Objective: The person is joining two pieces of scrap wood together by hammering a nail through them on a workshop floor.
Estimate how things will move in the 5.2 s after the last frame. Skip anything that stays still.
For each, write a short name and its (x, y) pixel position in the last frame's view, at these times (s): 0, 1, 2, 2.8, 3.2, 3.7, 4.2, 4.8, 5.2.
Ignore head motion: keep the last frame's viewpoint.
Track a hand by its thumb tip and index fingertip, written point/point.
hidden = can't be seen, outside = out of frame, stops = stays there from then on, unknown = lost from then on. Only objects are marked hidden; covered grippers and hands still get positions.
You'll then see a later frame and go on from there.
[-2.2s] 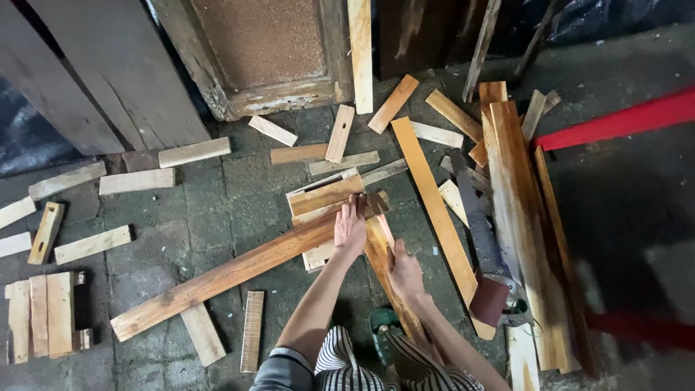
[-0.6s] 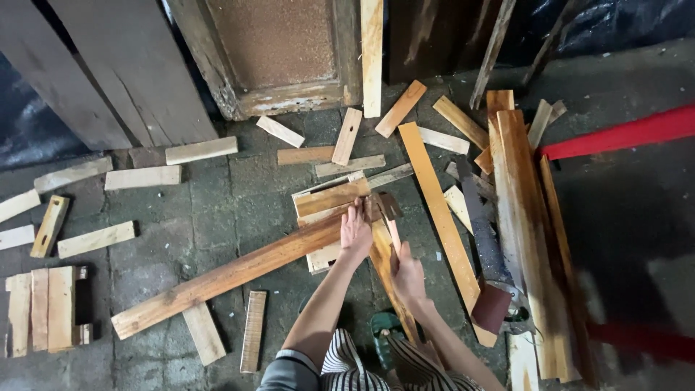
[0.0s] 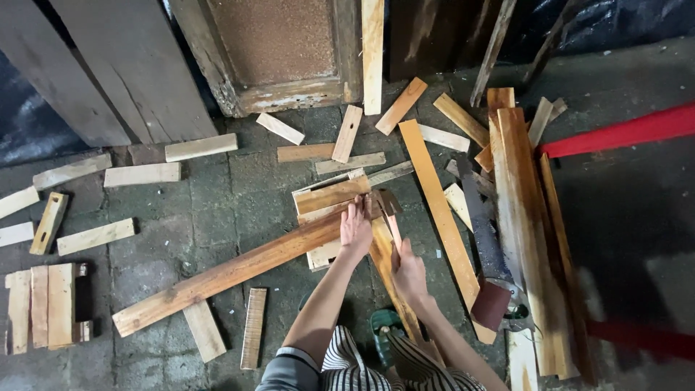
left hand: (361, 224)/(367, 198) (357, 228)/(363, 211) stops
right hand: (397, 253)/(399, 259) (395, 265)/(397, 267) (394, 256)/(395, 240) (393, 259)/(394, 240) (395, 264)/(394, 245) (391, 253)/(394, 239) (387, 256)/(388, 240) (389, 254)/(390, 241) (392, 257)/(393, 233)

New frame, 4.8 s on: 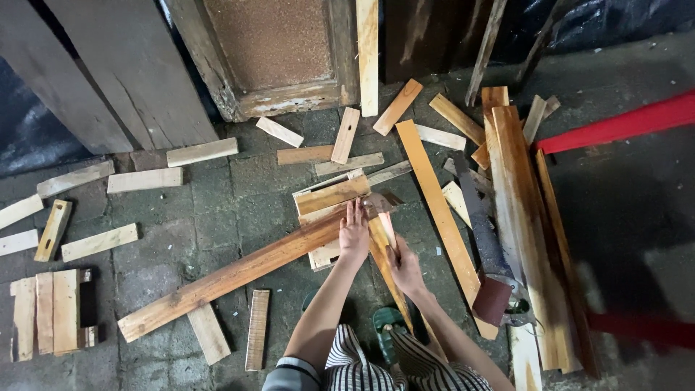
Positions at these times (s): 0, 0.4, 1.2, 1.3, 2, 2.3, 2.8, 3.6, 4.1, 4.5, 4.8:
right hand: (389, 248)/(389, 235) (392, 250)/(392, 226) (394, 252)/(397, 227) (396, 252)/(398, 226) (395, 249)/(397, 223) (392, 251)/(395, 223) (391, 254)/(381, 229) (392, 254)/(390, 226) (397, 248)/(399, 222) (400, 255)/(401, 231) (396, 257)/(397, 234)

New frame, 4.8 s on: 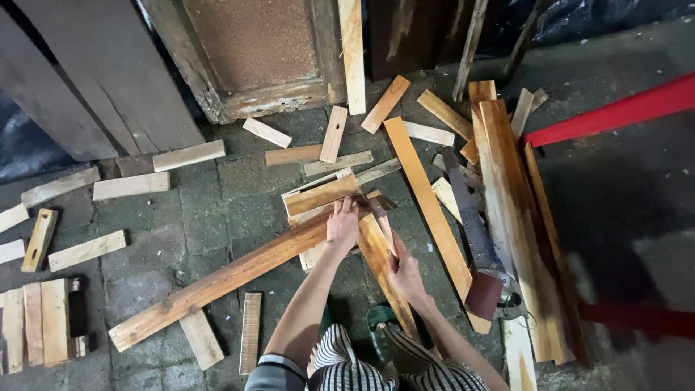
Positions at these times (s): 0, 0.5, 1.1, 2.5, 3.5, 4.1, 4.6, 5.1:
left hand: (351, 223)/(357, 207) (357, 209)/(356, 198) (356, 208)/(359, 196) (358, 199)/(356, 199) (358, 201)/(355, 201) (357, 202)/(355, 201) (352, 201)/(358, 196) (333, 255)/(331, 233)
right hand: (388, 258)/(388, 234) (387, 258)/(383, 235) (387, 258)/(386, 234) (385, 247)/(387, 222) (385, 243)/(385, 218) (386, 245)/(385, 219) (390, 266)/(389, 233) (385, 260)/(386, 242)

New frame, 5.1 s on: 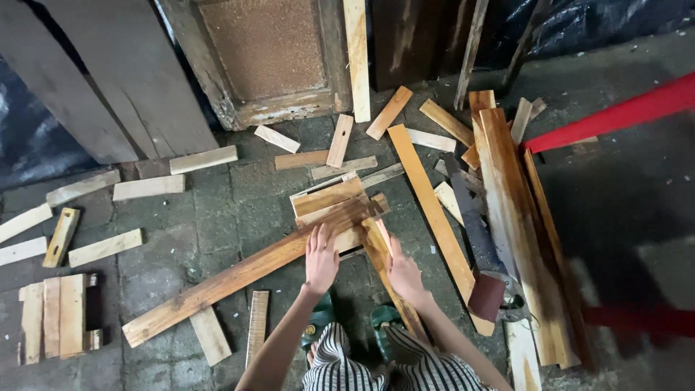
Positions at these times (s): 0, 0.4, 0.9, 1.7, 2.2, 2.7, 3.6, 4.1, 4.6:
claw hammer with wooden handle: (382, 230) (382, 234) (391, 261) (390, 271) stops
left hand: (336, 253)/(334, 232) (327, 272)/(324, 241) (323, 269)/(323, 241) (306, 325)/(306, 308) (295, 358)/(292, 337) (290, 360)/(288, 337) (284, 303)/(281, 283) (279, 282)/(279, 245) (279, 272)/(284, 239)
right hand: (386, 256)/(386, 240) (385, 258)/(385, 241) (396, 290)/(397, 269) (398, 298)/(402, 290) (396, 295)/(400, 283) (399, 299)/(403, 290) (404, 302)/(405, 291) (397, 302)/(402, 285) (397, 294)/(405, 282)

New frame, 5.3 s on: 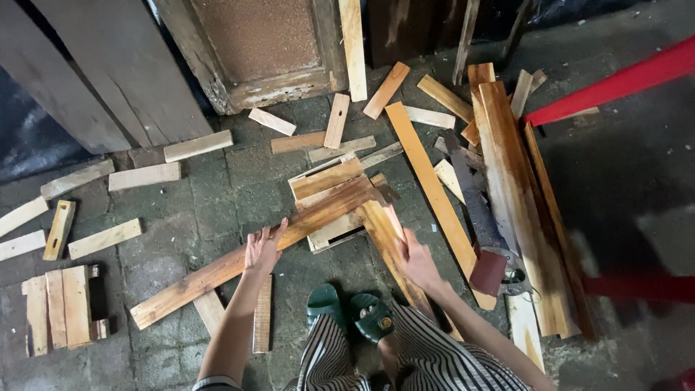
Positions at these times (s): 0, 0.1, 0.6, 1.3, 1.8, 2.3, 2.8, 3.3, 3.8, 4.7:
claw hammer with wooden handle: (393, 218) (388, 212) (384, 211) (385, 211) (385, 211) (384, 211) (386, 210) (386, 210) (385, 195) (378, 194)
left hand: (280, 253)/(285, 219) (280, 252)/(285, 219) (340, 221)/(333, 189) (353, 199)/(350, 187) (354, 210)/(351, 182) (353, 208)/(354, 180) (351, 198)/(355, 180) (354, 208)/(358, 191) stops
right hand: (393, 244)/(394, 240) (391, 238)/(393, 237) (389, 236)/(391, 238) (390, 237)/(390, 239) (388, 238)/(390, 240) (387, 239)/(389, 241) (389, 238)/(391, 237) (392, 237)/(393, 231) (389, 224)/(386, 196) (387, 216)/(384, 191)

